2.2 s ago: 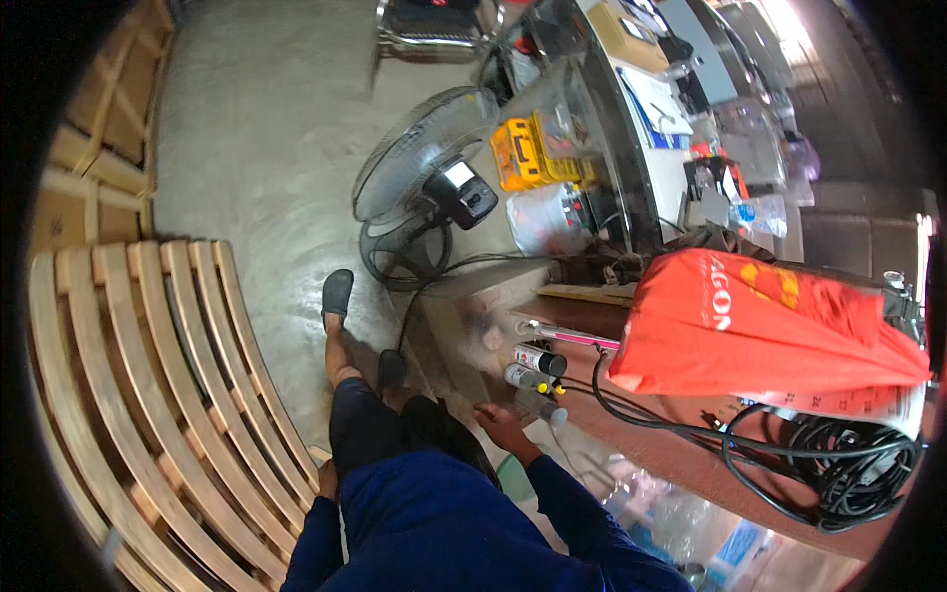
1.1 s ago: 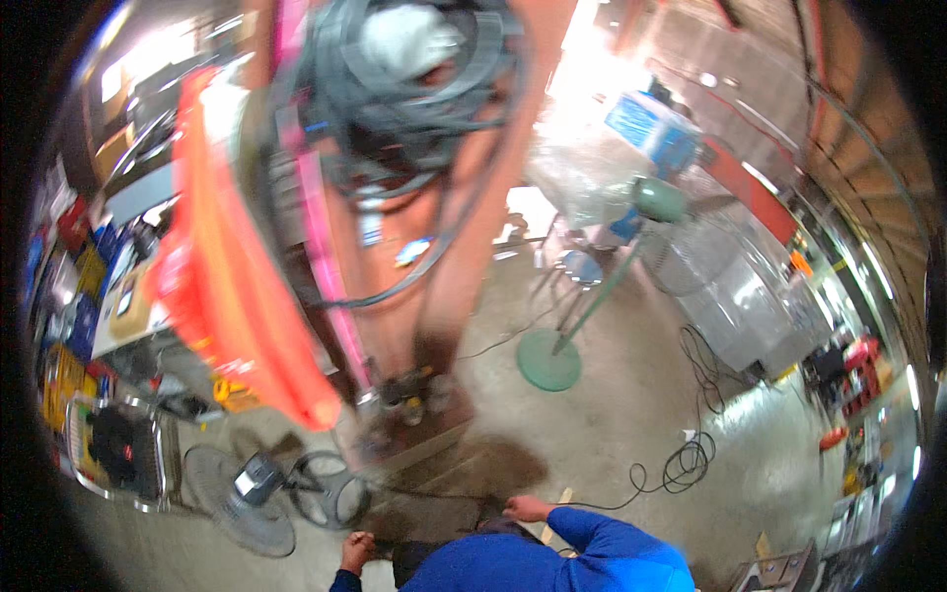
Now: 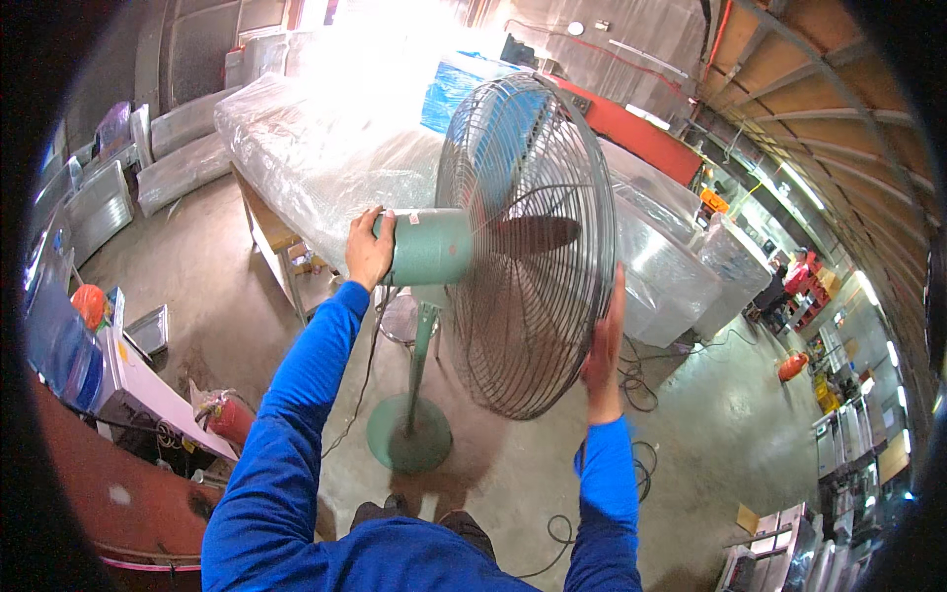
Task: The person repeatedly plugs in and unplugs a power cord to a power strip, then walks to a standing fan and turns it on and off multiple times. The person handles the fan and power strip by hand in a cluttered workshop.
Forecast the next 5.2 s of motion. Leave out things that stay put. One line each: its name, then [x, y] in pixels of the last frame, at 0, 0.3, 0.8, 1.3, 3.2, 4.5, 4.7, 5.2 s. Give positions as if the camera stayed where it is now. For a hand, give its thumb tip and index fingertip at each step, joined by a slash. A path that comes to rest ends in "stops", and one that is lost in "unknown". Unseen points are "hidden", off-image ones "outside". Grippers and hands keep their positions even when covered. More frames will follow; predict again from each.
green pedestal fan: [488, 259] [483, 265] [471, 265] [441, 247] [466, 258] [451, 269] [437, 285] [437, 285]
black fan power cord with white plug: [363, 388] [363, 388] [363, 388] [363, 388] [363, 388] [395, 440] [438, 445] [376, 449]
left hand: [386, 215]/[376, 205] [382, 211]/[378, 207] [369, 210]/[372, 201] [363, 193]/[379, 191] [412, 185]/[417, 189] [360, 420]/[358, 421] [375, 456]/[377, 451] [331, 501]/[335, 504]
right hand: [611, 321]/[630, 270] [542, 379]/[614, 322] [465, 395]/[558, 315] [403, 361]/[486, 276] [565, 92]/[549, 100] [580, 297]/[582, 280] [423, 453]/[424, 442] [312, 392]/[316, 408]

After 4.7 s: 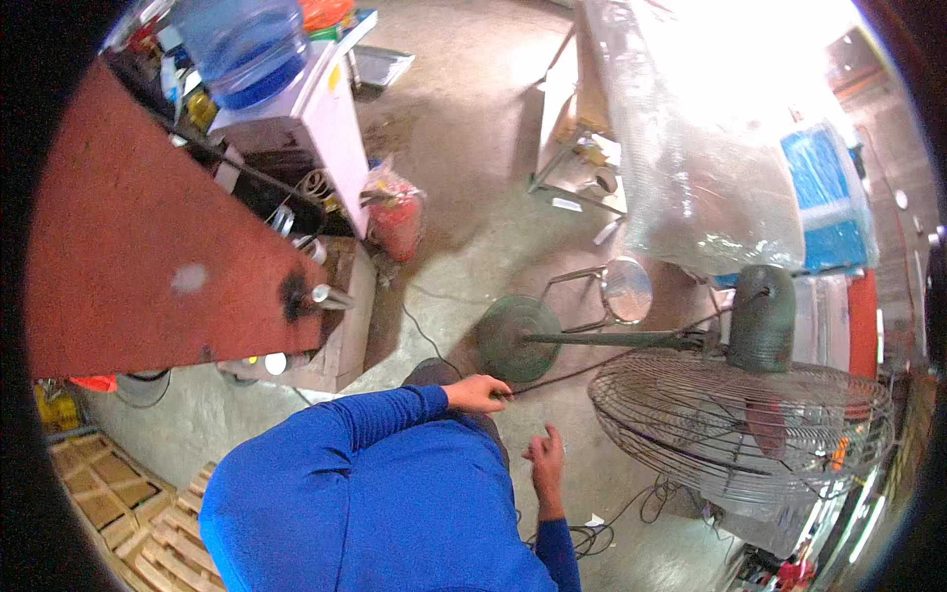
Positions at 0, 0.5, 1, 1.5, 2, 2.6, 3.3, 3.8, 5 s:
black fan power cord with white plug: [525, 389] [459, 405] [390, 453] outside outside [214, 510] [174, 442] [189, 418] [212, 333]
left hand: [503, 409]/[507, 400] [423, 396]/[422, 396] [370, 507]/[389, 520] [381, 547]/[380, 538] [317, 537]/[315, 533] [224, 502]/[223, 498] [162, 420]/[168, 410] [168, 348]/[178, 351] [174, 282]/[175, 268]
right hand: [536, 441]/[543, 428] [557, 398]/[537, 403] [395, 545]/[379, 524] outside outside [547, 353]/[526, 340] [179, 468]/[183, 465] [210, 472]/[217, 469] [220, 357]/[228, 359]

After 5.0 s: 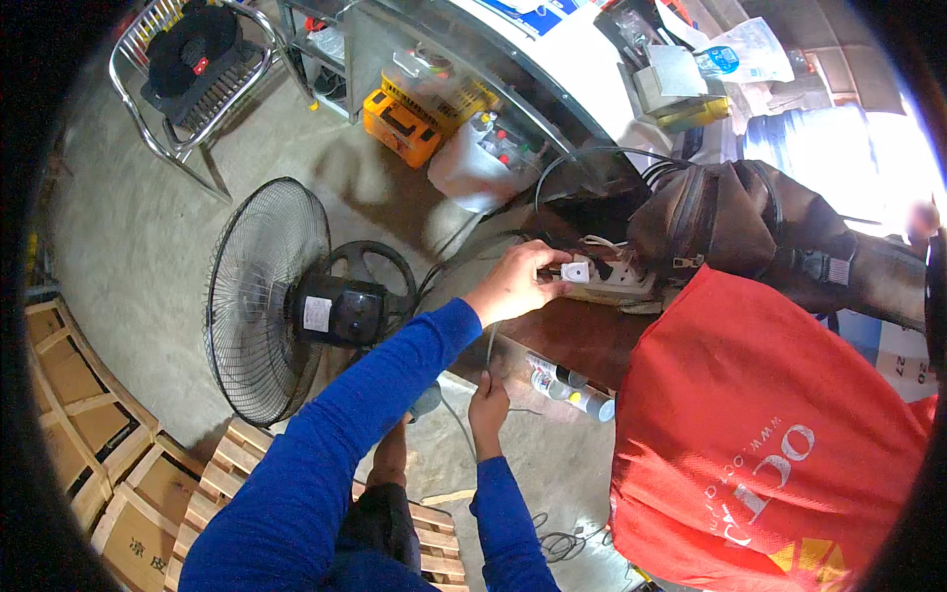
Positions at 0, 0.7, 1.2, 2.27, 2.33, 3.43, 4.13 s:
black fan power cord with white plug: [493, 340] [459, 413] [458, 411] [552, 442] stops
left hand: [564, 286]/[568, 261] [590, 272]/[604, 252] [600, 271]/[612, 254] [489, 356]/[489, 337] [474, 374]/[473, 358] [578, 452]/[569, 442] [654, 467]/[647, 461]
right hand: [488, 374]/[487, 375] [470, 427]/[486, 414] [492, 381]/[500, 369] [452, 470]/[463, 457] [462, 477]/[472, 464] [646, 530]/[645, 525] [724, 511]/[718, 511]

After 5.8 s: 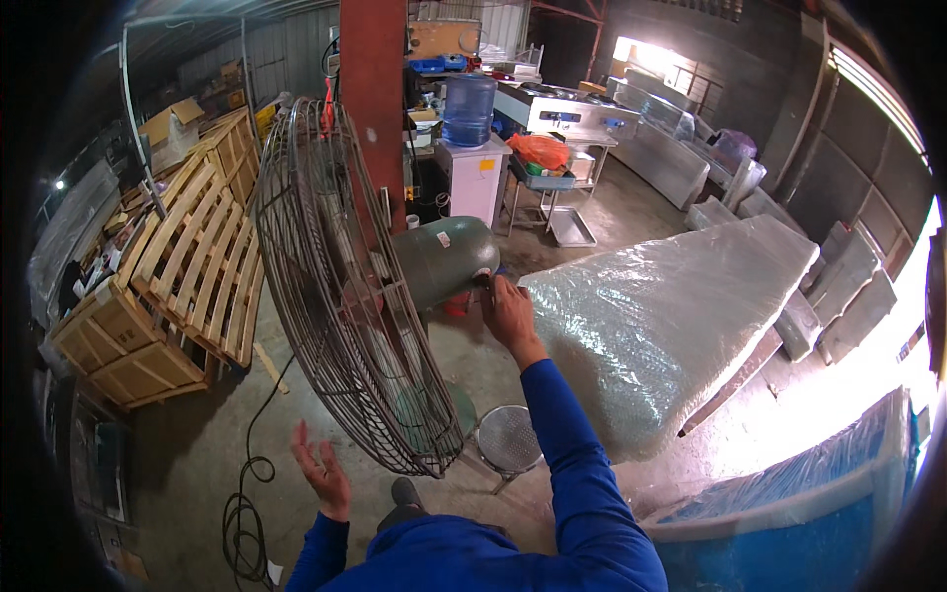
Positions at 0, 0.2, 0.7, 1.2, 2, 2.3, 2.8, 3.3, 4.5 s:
green pedestal fan: [377, 289] [377, 289] [383, 288] [386, 288] [389, 292] [389, 292] [390, 293] [397, 283] [380, 312]
left hand: [328, 448]/[305, 426] [399, 480]/[321, 438] [443, 468]/[362, 433] [442, 470]/[389, 450] [453, 470]/[370, 440] [448, 472]/[362, 437] [440, 472]/[348, 439] [441, 447]/[362, 407] [244, 400]/[249, 398]
right hand: [486, 292]/[492, 285] [486, 286]/[492, 282] [498, 275]/[484, 281] [492, 285]/[491, 288] [489, 279]/[487, 288] [492, 277]/[478, 292] [488, 280]/[479, 297] [492, 271]/[479, 284] [391, 491]/[401, 495]

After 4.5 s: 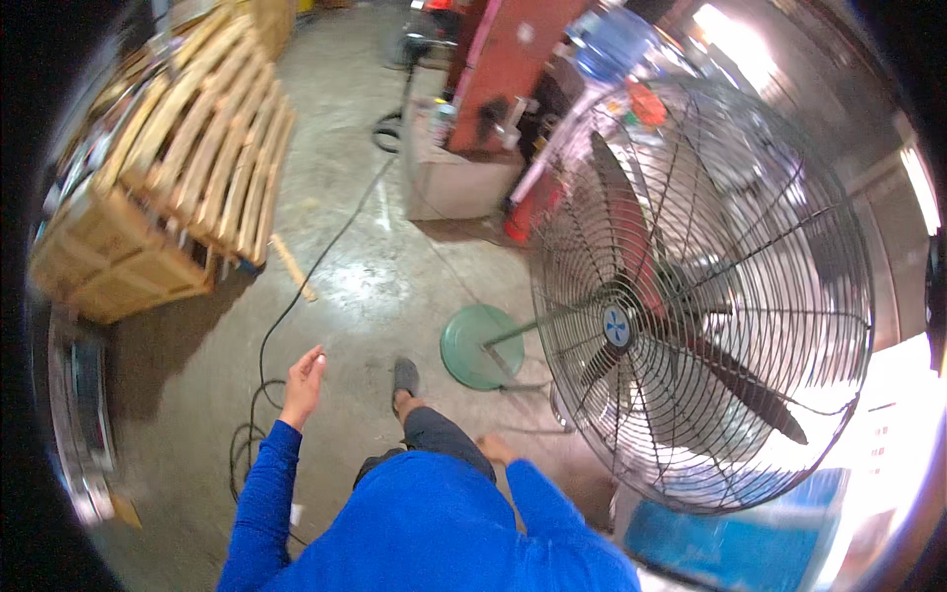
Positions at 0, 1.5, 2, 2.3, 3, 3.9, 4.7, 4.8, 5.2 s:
left hand: [323, 365]/[321, 355] [299, 158]/[298, 175] [319, 132]/[315, 127] [342, 110]/[345, 110] [478, 49]/[488, 46] [490, 57]/[498, 58] [486, 53]/[495, 55] [485, 54]/[495, 55] [479, 55]/[491, 49]
right hand: [472, 446]/[477, 448] [354, 147]/[376, 163] [341, 133]/[364, 147] [330, 132]/[345, 145] [326, 133]/[334, 152] [326, 135]/[335, 153] [330, 133]/[338, 152] [330, 133]/[337, 152] [340, 129]/[345, 146]

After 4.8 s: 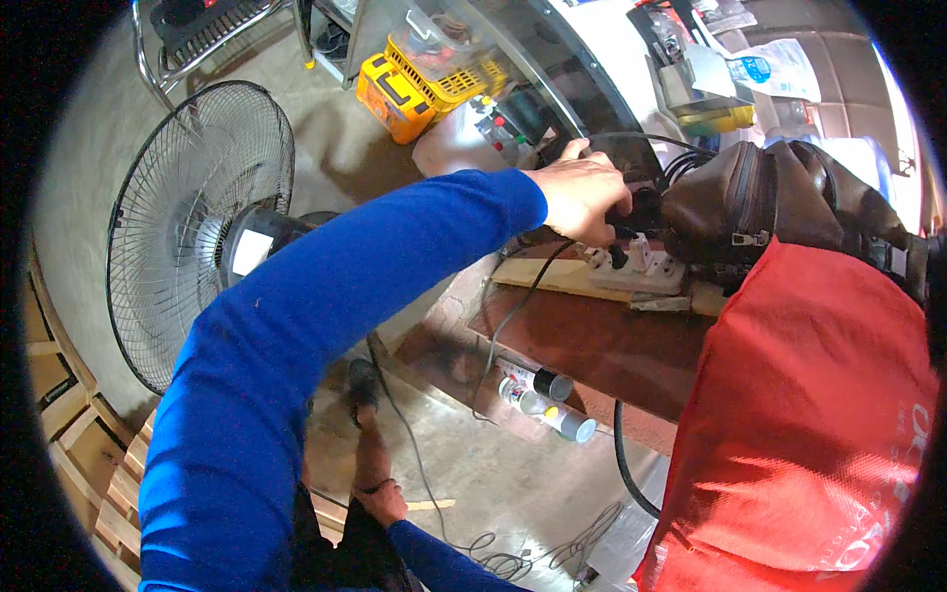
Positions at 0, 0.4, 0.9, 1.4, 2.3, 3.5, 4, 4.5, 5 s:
left hand: [601, 236]/[618, 214] [581, 249]/[613, 206] [374, 426]/[372, 416] [356, 475]/[345, 470] [615, 506]/[609, 496] [632, 483]/[625, 478] [605, 533]/[603, 535] [614, 535]/[613, 534] [625, 527]/[616, 525]
right hand: [354, 492]/[390, 487] [349, 471]/[376, 466] [372, 495]/[375, 496] [463, 570]/[459, 561] [582, 576]/[577, 575] [767, 462]/[763, 460] stops

